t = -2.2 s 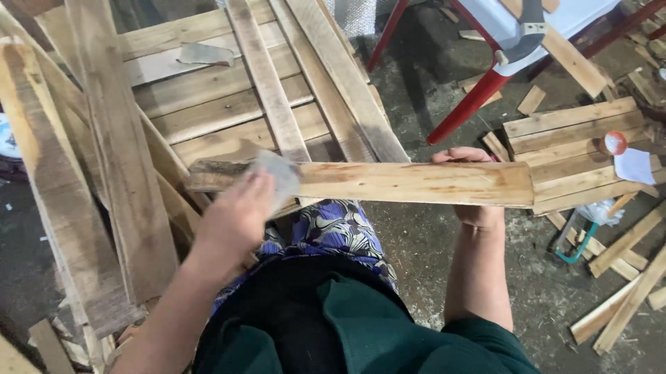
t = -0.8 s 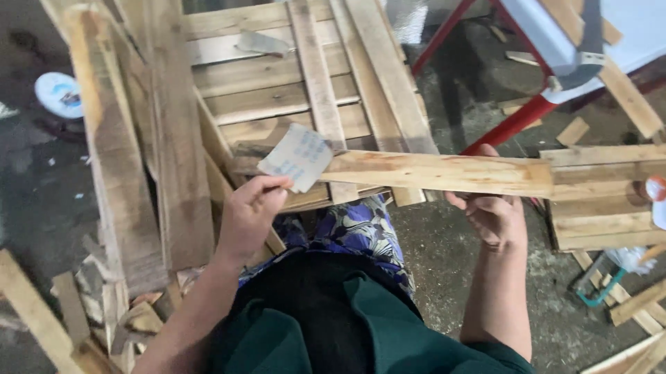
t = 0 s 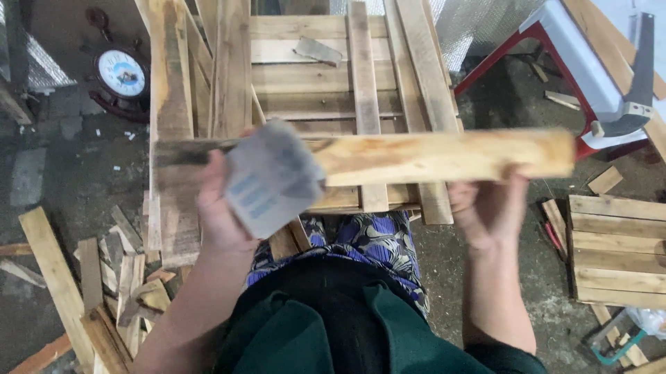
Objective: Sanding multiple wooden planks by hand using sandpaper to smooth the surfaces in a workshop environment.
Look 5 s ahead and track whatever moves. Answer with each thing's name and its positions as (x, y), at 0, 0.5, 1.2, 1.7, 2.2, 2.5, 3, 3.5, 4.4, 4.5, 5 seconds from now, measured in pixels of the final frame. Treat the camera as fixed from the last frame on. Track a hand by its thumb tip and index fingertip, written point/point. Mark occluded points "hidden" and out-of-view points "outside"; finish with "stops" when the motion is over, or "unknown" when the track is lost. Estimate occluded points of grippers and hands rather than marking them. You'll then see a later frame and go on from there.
wooden plank with dark streak: (364, 160) (221, 177) (206, 184) (199, 190) (199, 213) (240, 192) (193, 209) (198, 204) (163, 218) (154, 224) (164, 235)
square sandpaper sheet with blue print: (273, 179) (172, 213) (161, 215) (167, 226) (326, 122) (172, 229) (323, 114) (318, 124) (305, 151) (307, 151) (150, 275)
narrow pale wooden slat: (366, 102) (362, 92) (370, 99) (356, 115) stops
left hand: (217, 158)/(249, 135) (114, 219)/(129, 186) (98, 214)/(124, 186) (84, 261)/(121, 198) (151, 270)/(130, 214) (160, 291)/(136, 229) (145, 275)/(124, 235) (145, 262)/(137, 227) (70, 294)/outside (58, 305)/outside (34, 353)/outside
right hand: (503, 167)/(466, 148) (348, 173)/(357, 138) (370, 169)/(365, 140) (165, 258)/(123, 242) (325, 133)/(314, 111) (191, 248)/(145, 231) (327, 143)/(310, 115) (321, 150)/(310, 126) (305, 174)/(292, 153) (311, 172)/(302, 153) (181, 305)/(136, 302)

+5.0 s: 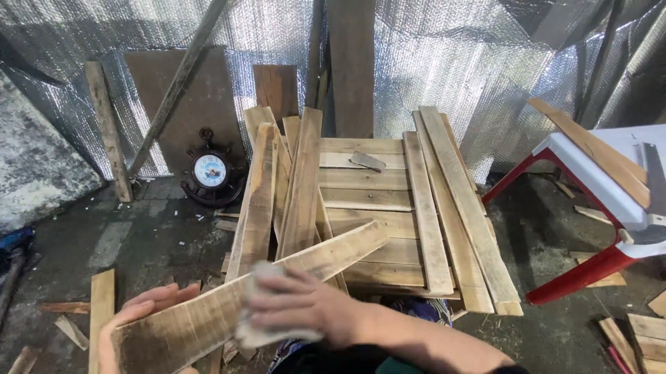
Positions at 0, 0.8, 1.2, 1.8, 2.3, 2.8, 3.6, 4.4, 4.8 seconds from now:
wooden plank with dark streak: (279, 276) (287, 282) (269, 287) (284, 298) (258, 296) (251, 298) (250, 279) stops
square sandpaper sheet with blue print: (268, 306) (263, 312) (369, 219) (367, 228) (293, 283) (291, 291) (341, 227) (356, 205) (334, 220)
left hand: (181, 358)/(152, 304) (167, 335)/(184, 323) (126, 319)/(142, 301) (151, 349)/(172, 338) (111, 323)/(141, 298) (75, 301)/(108, 284) (168, 330)/(120, 306) (172, 342)/(108, 287) (189, 348)/(165, 288)
right hand: (284, 338)/(260, 325) (285, 329)/(250, 324) (377, 234)/(368, 222) (369, 246)/(352, 243) (300, 295)/(284, 285) (288, 305)/(274, 302) (343, 238)/(331, 232) (355, 221)/(350, 205) (327, 235)/(324, 230)

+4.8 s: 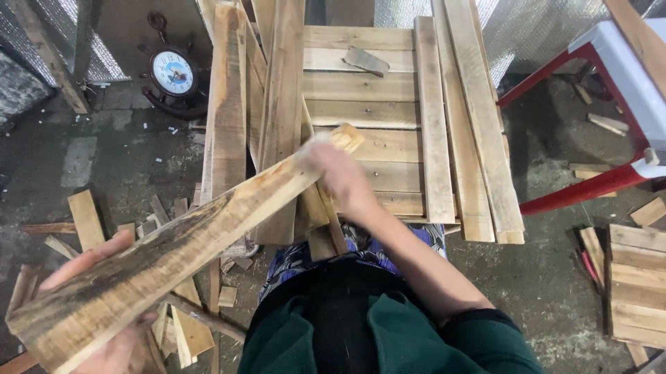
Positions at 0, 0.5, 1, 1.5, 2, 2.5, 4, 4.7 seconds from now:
wooden plank with dark streak: (213, 229) (215, 211) (217, 218) (215, 231) (214, 231) (213, 235) (196, 225) (218, 229)
square sandpaper sheet with blue print: (317, 152) (283, 177) (380, 159) (379, 181) (379, 181) (379, 181) (377, 175) (372, 162)
left hand: (152, 309)/(105, 249) (125, 282)/(82, 259) (130, 284)/(82, 254) (148, 285)/(73, 257) (157, 305)/(72, 256) (156, 305)/(61, 253) (145, 293)/(21, 232) (141, 293)/(104, 244)
right hand: (310, 170)/(307, 164) (296, 186)/(276, 168) (366, 189)/(370, 145) (344, 137)/(349, 129) (358, 129)/(363, 129) (505, 100)/(507, 113) (352, 195)/(361, 163) (400, 147)/(386, 140)

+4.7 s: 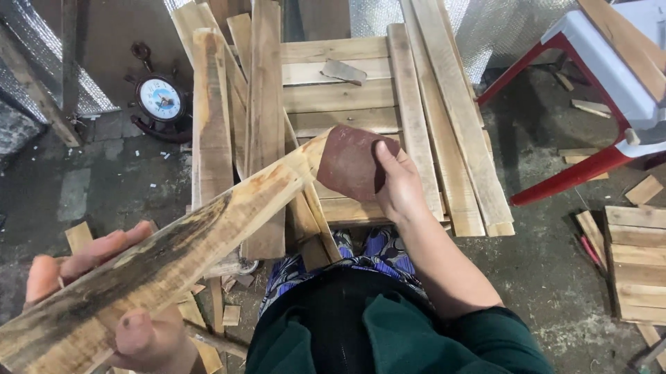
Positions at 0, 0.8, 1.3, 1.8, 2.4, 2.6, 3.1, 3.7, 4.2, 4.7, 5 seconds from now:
wooden plank with dark streak: (203, 237) (240, 253) (210, 263) (235, 244) (294, 221) (291, 220) (194, 217) (218, 223) (217, 278) (244, 249) (266, 249)
square sandpaper sheet with blue print: (356, 163) (300, 145) (239, 203) (355, 153) (370, 156) (369, 155) (327, 152) (348, 154) (242, 225) (364, 137) (251, 241)
left hand: (129, 302)/(93, 259) (210, 330)/(222, 323) (159, 317)/(129, 278) (137, 306)/(152, 293) (297, 329)/(282, 339) (288, 335)/(281, 340) (153, 274)/(24, 209) (97, 304)/(49, 233) (180, 319)/(103, 254) (177, 337)/(65, 283) (125, 311)/(166, 271)
right hand: (381, 146)/(368, 141) (299, 180)/(281, 160) (249, 242)/(238, 239) (357, 174)/(350, 151) (373, 170)/(366, 154) (373, 170)/(365, 153) (321, 168)/(307, 146) (349, 175)/(343, 156) (254, 276)/(232, 249) (363, 155)/(352, 139) (250, 275)/(229, 258)

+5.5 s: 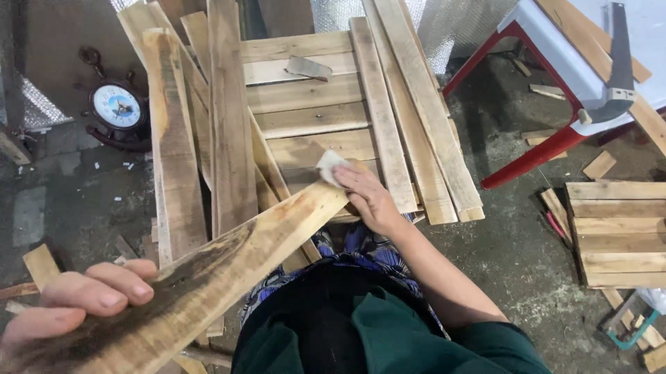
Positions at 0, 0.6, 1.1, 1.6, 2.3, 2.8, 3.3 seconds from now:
wooden plank with dark streak: (224, 268) (207, 258) (205, 223) (197, 221) (224, 278) (253, 272) (275, 244)
square sandpaper sheet with blue print: (335, 168) (336, 176) (293, 186) (350, 155) (344, 167) (231, 269) (416, 174)
left hand: (74, 361)/(79, 319) (85, 338)/(75, 291) (49, 277)/(39, 248) (77, 258)/(22, 242) (149, 364)/(102, 330) (162, 357)/(170, 326) (161, 341)/(142, 312)
right hand: (345, 197)/(333, 177) (341, 209)/(328, 191) (295, 226)/(279, 199) (338, 178)/(338, 153) (351, 200)/(334, 175) (229, 316)/(210, 302) (430, 190)/(419, 171)

